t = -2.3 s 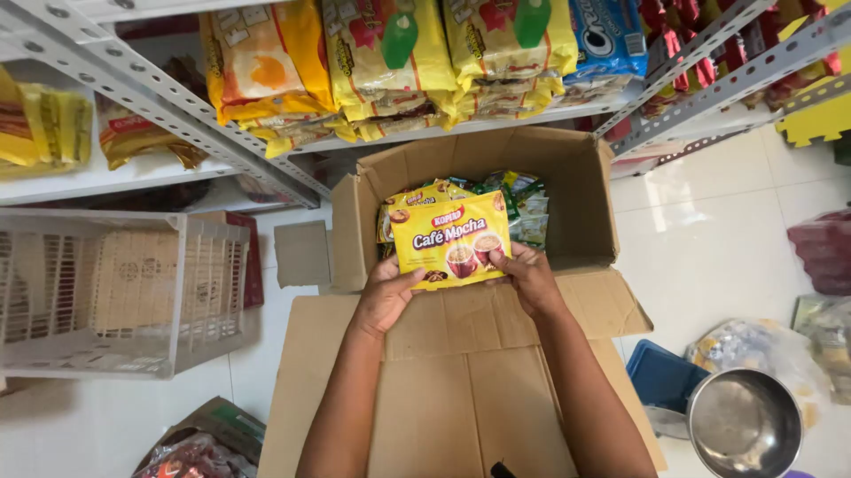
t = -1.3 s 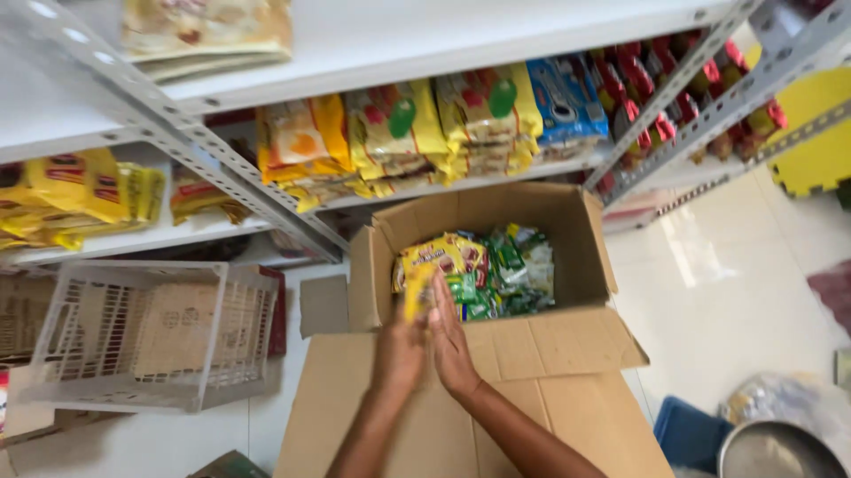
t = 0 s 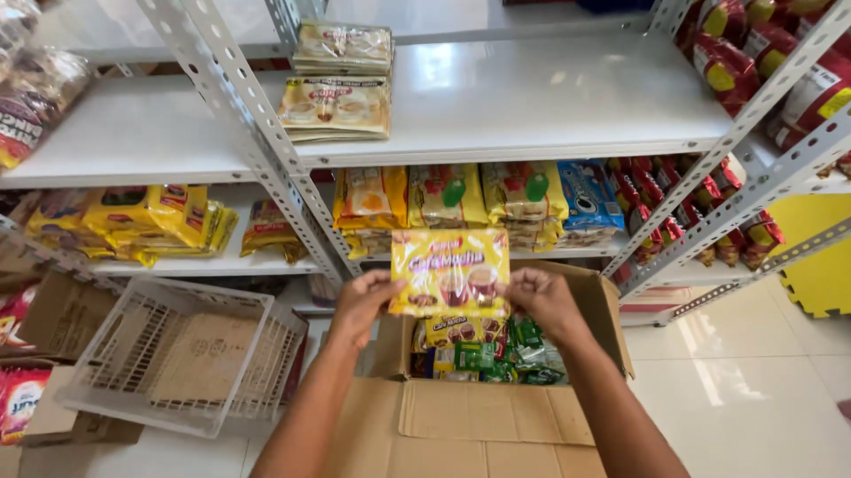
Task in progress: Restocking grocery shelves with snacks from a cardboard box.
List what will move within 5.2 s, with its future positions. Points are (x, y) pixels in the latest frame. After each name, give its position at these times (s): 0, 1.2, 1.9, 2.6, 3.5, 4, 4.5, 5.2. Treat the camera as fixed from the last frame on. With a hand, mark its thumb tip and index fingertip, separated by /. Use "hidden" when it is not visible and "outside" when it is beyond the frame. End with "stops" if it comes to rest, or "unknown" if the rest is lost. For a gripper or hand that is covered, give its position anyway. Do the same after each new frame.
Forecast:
yellow Kopiko Cafe Mocha sachet: (449, 272) (344, 104) (344, 109) (333, 105) hidden hidden (322, 117) (322, 117)
left hand: (402, 287)/(400, 284) (302, 86)/(296, 81) (310, 66)/(300, 64) (350, 89)/(332, 70) (421, 305)/(422, 304) (439, 366)/(436, 363) stops
right hand: (499, 288)/(502, 293) (380, 102)/(388, 115) (389, 99)/(395, 114) (392, 112)/(392, 107) (522, 320)/(523, 313) (524, 342)/(529, 347) (464, 336)/(471, 324) (461, 324)/(480, 326)

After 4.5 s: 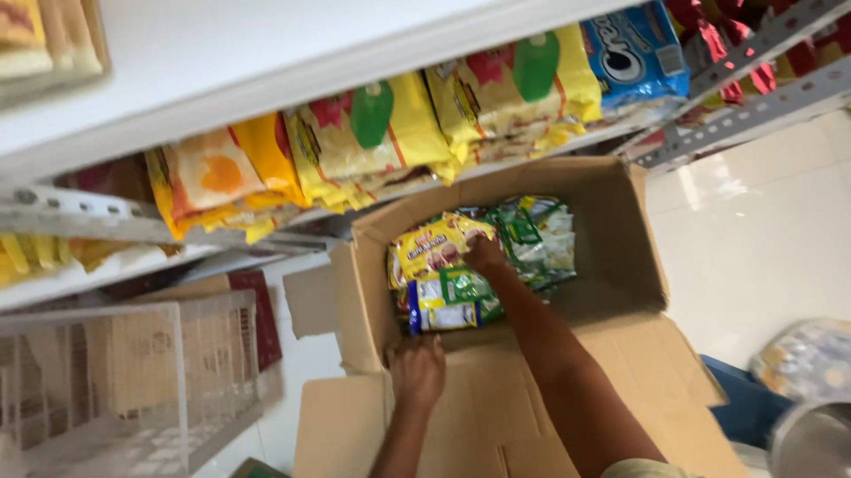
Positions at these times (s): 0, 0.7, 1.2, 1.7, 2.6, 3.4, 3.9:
yellow Kopiko Cafe Mocha sachet: (432, 247) (439, 246) (472, 237) (501, 302) (482, 388) (412, 253) outside
left hand: (438, 340)/(432, 343) (439, 334)/(434, 339) (438, 326)/(433, 336) (451, 343)/(454, 309) (484, 468)/(483, 444) (285, 311)/(288, 307) outside
right hand: (460, 256)/(468, 240) (456, 246)/(479, 242) (516, 241)/(522, 234) (557, 327)/(550, 318) (512, 377)/(480, 361) (547, 295)/(533, 294) outside

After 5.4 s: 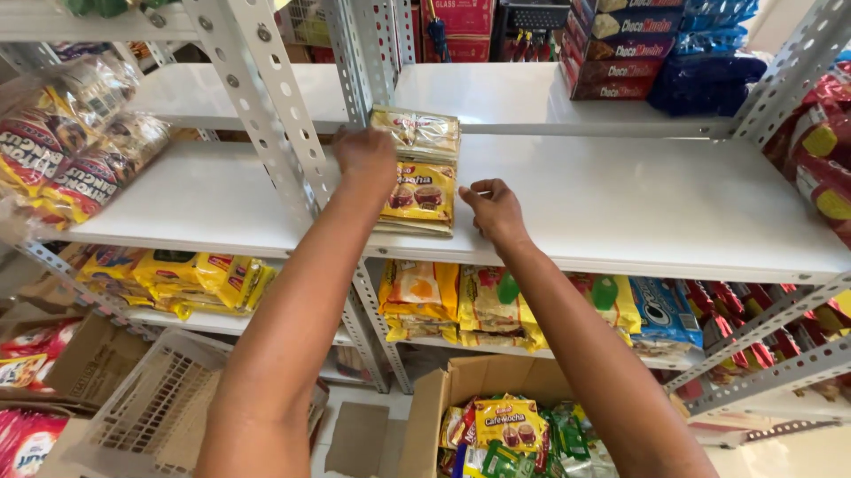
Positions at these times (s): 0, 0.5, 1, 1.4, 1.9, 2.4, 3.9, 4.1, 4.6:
yellow Kopiko Cafe Mocha sachet: (410, 191) (381, 190) stops
yellow Kopiko Cafe Mocha sachet: (509, 425) (509, 425) (509, 425) (509, 425) (497, 413) (506, 417) (538, 445) (548, 470) outside
left hand: (381, 154)/(376, 149) (491, 313)/(502, 300) (449, 438)/(446, 403) (444, 446)/(450, 414) (492, 449)/(495, 415) (503, 472)/(490, 461) (477, 432)/(455, 390) outside/(563, 442) outside/(447, 464)
right hand: (460, 191)/(474, 194) (532, 294)/(533, 296) (547, 434)/(545, 436) (530, 457)/(539, 448) (512, 426)/(539, 415) (519, 426)/(539, 423) (562, 467)/(553, 463) outside outside

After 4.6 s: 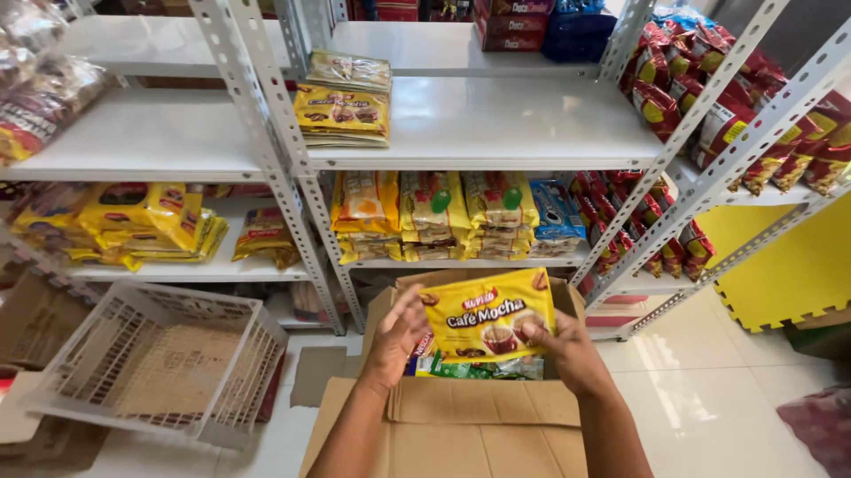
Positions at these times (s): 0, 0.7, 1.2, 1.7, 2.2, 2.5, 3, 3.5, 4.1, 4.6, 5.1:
yellow Kopiko Cafe Mocha sachet: (487, 316) (477, 331) (469, 299) (435, 100) (377, 40) (365, 59) (361, 79) (362, 56) stops
left hand: (414, 313)/(412, 291) (466, 353)/(457, 331) (421, 312)/(424, 302) (376, 127)/(373, 123) (322, 43)/(322, 54) (317, 69)/(317, 71) (314, 82)/(313, 85) (335, 46)/(317, 24) (412, 238)/(411, 230) (404, 315)/(392, 304) (443, 366)/(444, 363)
right hand: (525, 326)/(518, 317) (498, 353)/(507, 340) (518, 305)/(501, 310) (488, 121)/(491, 135) (419, 61)/(423, 71) (402, 80)/(408, 94) (394, 102)/(405, 114) (421, 89)/(429, 89) (508, 184)/(504, 184) (483, 295)/(489, 298) (475, 351)/(475, 341)

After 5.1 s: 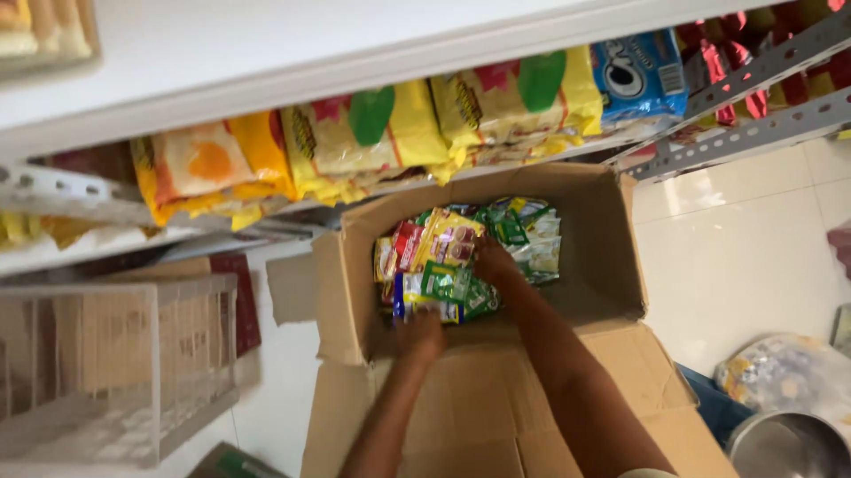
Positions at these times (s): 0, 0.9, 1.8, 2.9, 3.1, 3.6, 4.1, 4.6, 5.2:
yellow Kopiko Cafe Mocha sachet: (449, 240) (447, 256) (492, 266) (481, 337) (484, 348) (496, 319) (480, 321) outside outside
left hand: (433, 315)/(434, 307) (447, 332)/(443, 323) (381, 316)/(431, 288) (451, 446)/(494, 386) (421, 414)/(473, 363) (461, 405)/(460, 366) (413, 386)/(413, 351) outside outside
right hand: (472, 269)/(472, 253) (469, 252)/(472, 243) (550, 305)/(558, 293) (559, 295)/(544, 280) (605, 323)/(535, 321) (568, 373)/(576, 356) (575, 412)/(563, 387) outside outside

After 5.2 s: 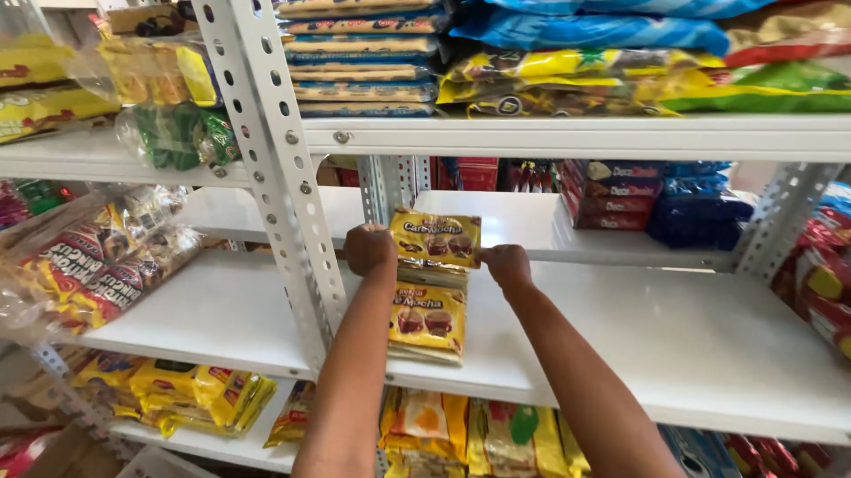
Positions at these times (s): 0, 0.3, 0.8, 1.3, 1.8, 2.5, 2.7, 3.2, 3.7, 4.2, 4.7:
yellow Kopiko Cafe Mocha sachet: (436, 238) (430, 247) (431, 251) (451, 267) (451, 267) (451, 267) (451, 267) (451, 267) hidden hidden hidden
left hand: (388, 231)/(383, 232) (385, 238)/(382, 238) (381, 235)/(373, 249) (447, 244)/(436, 232) outside outside outside outside outside outside outside
right hand: (481, 254)/(482, 259) (471, 258)/(474, 266) (469, 261)/(479, 272) (512, 270)/(522, 269) outside outside outside outside outside outside outside

